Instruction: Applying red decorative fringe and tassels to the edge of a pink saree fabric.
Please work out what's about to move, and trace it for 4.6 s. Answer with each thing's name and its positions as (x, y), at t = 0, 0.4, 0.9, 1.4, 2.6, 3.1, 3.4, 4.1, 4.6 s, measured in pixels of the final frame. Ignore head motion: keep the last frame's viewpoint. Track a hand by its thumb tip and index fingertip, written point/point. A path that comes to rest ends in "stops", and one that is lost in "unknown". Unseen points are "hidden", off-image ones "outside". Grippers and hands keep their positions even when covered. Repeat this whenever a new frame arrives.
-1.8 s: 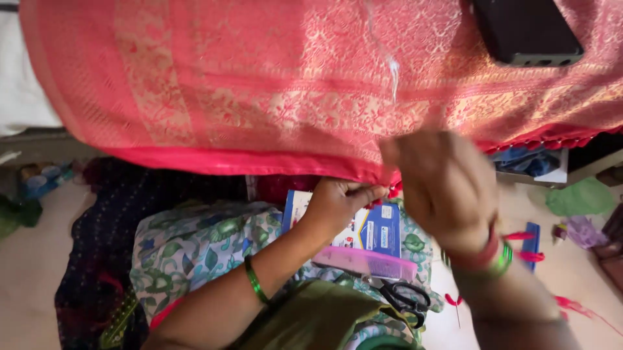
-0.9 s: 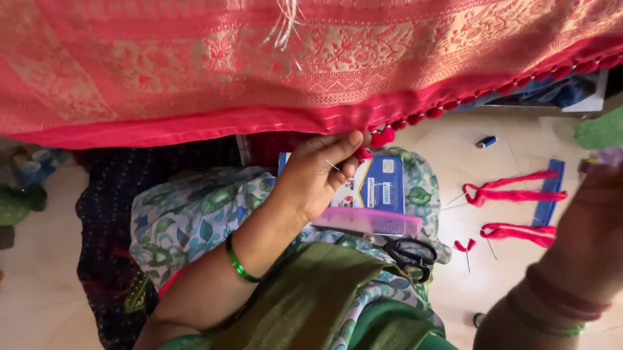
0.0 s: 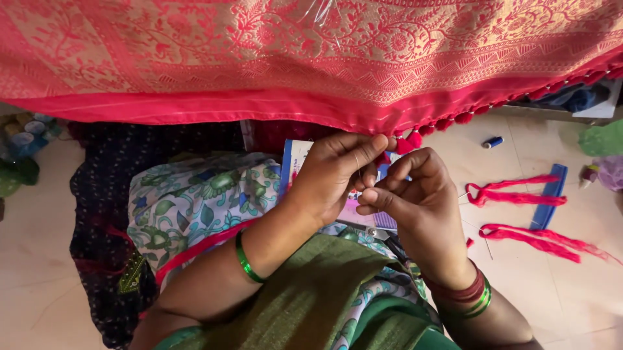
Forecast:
pink and gold saree: (311, 60) (320, 50) (321, 39) (306, 26) (302, 39) (305, 39) (295, 27) (315, 38) (291, 39)
needle with short red thread: (370, 163) (385, 156) (373, 151) (356, 166) hidden hidden hidden hidden hidden
left hand: (377, 142)/(390, 148) (377, 137)/(389, 145) (374, 133)/(381, 141) (372, 150)/(373, 150) (357, 142)/(361, 138) (344, 143)/(340, 136) (347, 143)/(352, 128) (349, 147)/(345, 140) (350, 140)/(350, 134)
right hand: (373, 189)/(398, 177) (377, 192)/(390, 170) (384, 199)/(381, 189) (413, 115)/(399, 109) (374, 145)/(375, 137) (380, 146)/(351, 139) (359, 105)/(356, 105) (383, 148)/(350, 140) (375, 115)/(371, 107)

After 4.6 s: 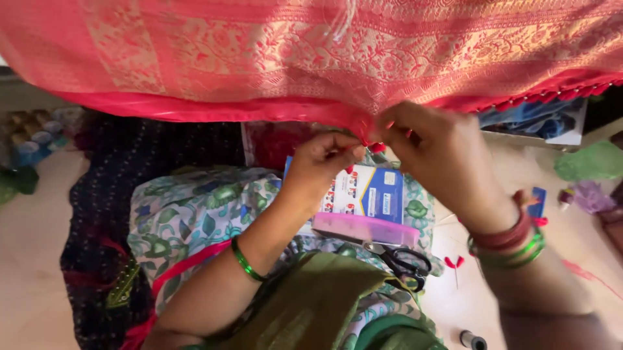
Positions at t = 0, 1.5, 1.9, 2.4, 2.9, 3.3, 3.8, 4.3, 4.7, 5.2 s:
pink and gold saree: (311, 60) (333, 70) (329, 61) (313, 60) (348, 60) (361, 61) (351, 67) (347, 63) (338, 67) (344, 66)
left hand: (359, 153)/(359, 147) (377, 165)/(369, 159) (377, 163)/(374, 151) (361, 155)/(359, 151) (374, 163)/(370, 160) (377, 165)/(373, 165) (382, 179)/(384, 168) (360, 162)/(381, 142) (364, 153)/(362, 152) (361, 145)/(353, 149)
right hand: (386, 130)/(383, 122) (381, 147)/(387, 143) (406, 165)/(393, 156) (379, 161)/(365, 145) (390, 165)/(392, 150) (398, 163)/(400, 151) (402, 150)/(406, 148) (390, 165)/(395, 160) (394, 158)/(387, 156) (407, 150)/(395, 140)

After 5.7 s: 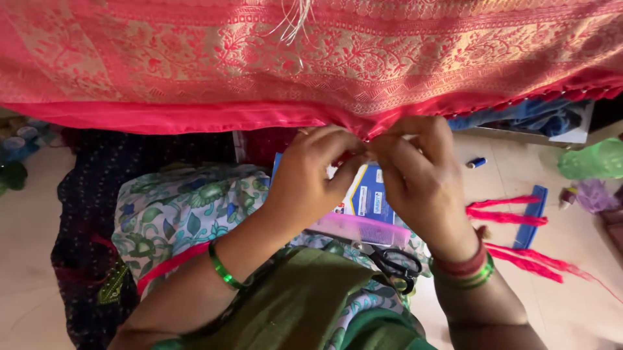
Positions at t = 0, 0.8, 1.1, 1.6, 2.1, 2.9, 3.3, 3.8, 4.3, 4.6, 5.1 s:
pink and gold saree: (311, 62) (272, 53) (311, 54) (319, 56) (320, 54) (311, 72) (311, 65) (331, 66) (315, 59) (301, 55) (306, 57)
black-handled scissors: (382, 257) (382, 257) (382, 257) (382, 257) (382, 257) (382, 257) (366, 252) (389, 262) (423, 230) (418, 218) (433, 217)
needle with short red thread: hidden hidden hidden hidden (357, 173) (344, 158) (340, 152) (335, 154) (331, 156) (328, 157) (334, 151)
left hand: (363, 158)/(361, 150) (356, 160)/(348, 148) (358, 163)/(354, 156) (362, 170)/(357, 159) (340, 148)/(332, 150) (347, 182)/(345, 177) (332, 173)/(328, 170) (335, 145)/(329, 145) (347, 143)/(342, 143) (326, 144)/(321, 146) (338, 125)/(341, 116)
right hand: (382, 150)/(375, 140) (372, 142)/(367, 130) (375, 161)/(373, 149) (377, 168)/(378, 160) (397, 158)/(403, 157) (365, 190)/(359, 184) (380, 254)/(379, 246) (417, 293)/(414, 270) (429, 281)/(441, 273) (444, 266)/(443, 260) (449, 262)/(456, 252)

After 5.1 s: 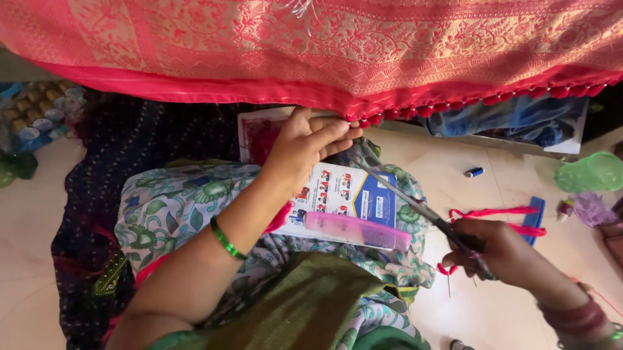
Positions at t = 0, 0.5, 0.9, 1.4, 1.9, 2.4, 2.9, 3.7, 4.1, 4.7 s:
pink and gold saree: (311, 54) (321, 49) (308, 45) (300, 45) (291, 48) (289, 33) (289, 33) (305, 31) (329, 43) (354, 52)
black-handled scissors: (432, 217) (468, 187) (456, 170) (411, 147) (395, 144) (403, 166) (371, 213) (375, 209) (375, 209) (389, 212)
needle with short red thread: (336, 148) (341, 143) (342, 137) (341, 144) (337, 146) (325, 140) (313, 134) (422, 148) (453, 243) (452, 248)
left hand: (341, 123)/(343, 115) (350, 127)/(352, 117) (343, 127)/(352, 129) (338, 139)/(347, 140) (336, 137)/(343, 139) (318, 145)/(323, 145) (298, 115)/(309, 113) (361, 107)/(373, 110) (360, 126)/(369, 133) (365, 118)/(371, 130)
right hand: (448, 262)/(455, 252) (482, 240)/(500, 216) (471, 217)/(490, 188) (432, 199)/(448, 157) (416, 194)/(436, 161) (431, 202)/(439, 195) (397, 229)/(387, 213) (436, 166)/(435, 166) (460, 257)/(463, 259) (424, 243)/(423, 228)

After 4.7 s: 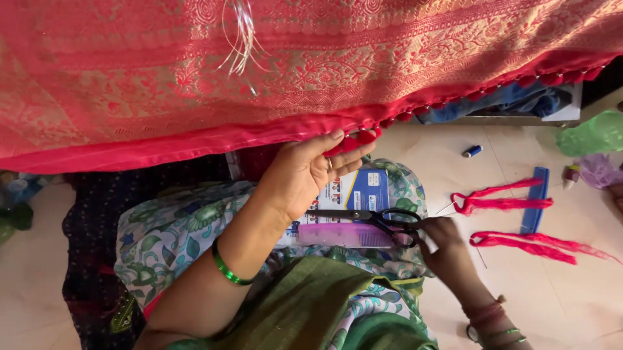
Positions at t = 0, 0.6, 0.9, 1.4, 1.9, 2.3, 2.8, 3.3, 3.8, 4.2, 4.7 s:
pink and gold saree: (311, 70) (277, 70) (273, 67) (270, 75) (274, 76) (270, 70) (272, 69) (306, 73) stops
black-handled scissors: (376, 218) (374, 220) (395, 221) (436, 183) (441, 183) (432, 181) (416, 184) (379, 227) (359, 226) (308, 227) (380, 232)
needle with short red thread: (452, 239) (451, 247) (451, 252) stops
long red thread skein: (230, 252) (230, 252) (230, 252) (230, 252) (230, 252) (230, 252) (230, 252) (230, 252) (230, 252) (167, 261) (111, 272)
left hand: (334, 133)/(342, 143) (340, 139)/(350, 137) (342, 141)/(353, 143) (344, 146)/(348, 151) (338, 144)/(341, 151) (317, 137)/(326, 141) (327, 145)/(333, 151) (282, 206)/(285, 193) (238, 239)/(236, 224) (223, 271)/(210, 250) (195, 252)/(193, 250)
right hand: (420, 240)/(416, 225) (414, 243)/(407, 226) (434, 243)/(424, 230) (488, 232)/(502, 210) (491, 226)/(499, 202) (477, 229)/(487, 205) (464, 226)/(468, 203) (408, 256)/(409, 236) (407, 243)/(390, 234) (351, 228)/(341, 210) (308, 225)/(301, 209)

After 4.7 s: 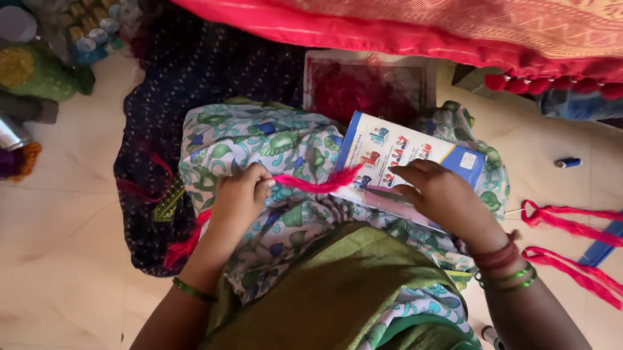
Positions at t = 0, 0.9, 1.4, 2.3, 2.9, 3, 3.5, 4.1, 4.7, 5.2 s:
long red thread skein: (274, 180) (497, 143) (584, 116) (607, 157) outside outside outside outside (612, 152) (536, 151)
left hand: (267, 181)/(266, 178) (348, 130)/(356, 146) (427, 114)/(411, 114) (455, 112)/(453, 93) (485, 120)/(476, 120) (483, 112)/(476, 117) (491, 141)/(489, 131) (488, 138)/(484, 131) (445, 107)/(451, 97) (435, 114)/(438, 102)
right hand: (398, 192)/(393, 173) (499, 146)/(486, 161) (528, 173)/(523, 170) (575, 193)/(569, 187) (467, 156)/(477, 133) (430, 161)/(434, 147) (481, 152)/(487, 138) (474, 156)/(475, 148) (565, 163)/(554, 149) (613, 198)/(601, 196)

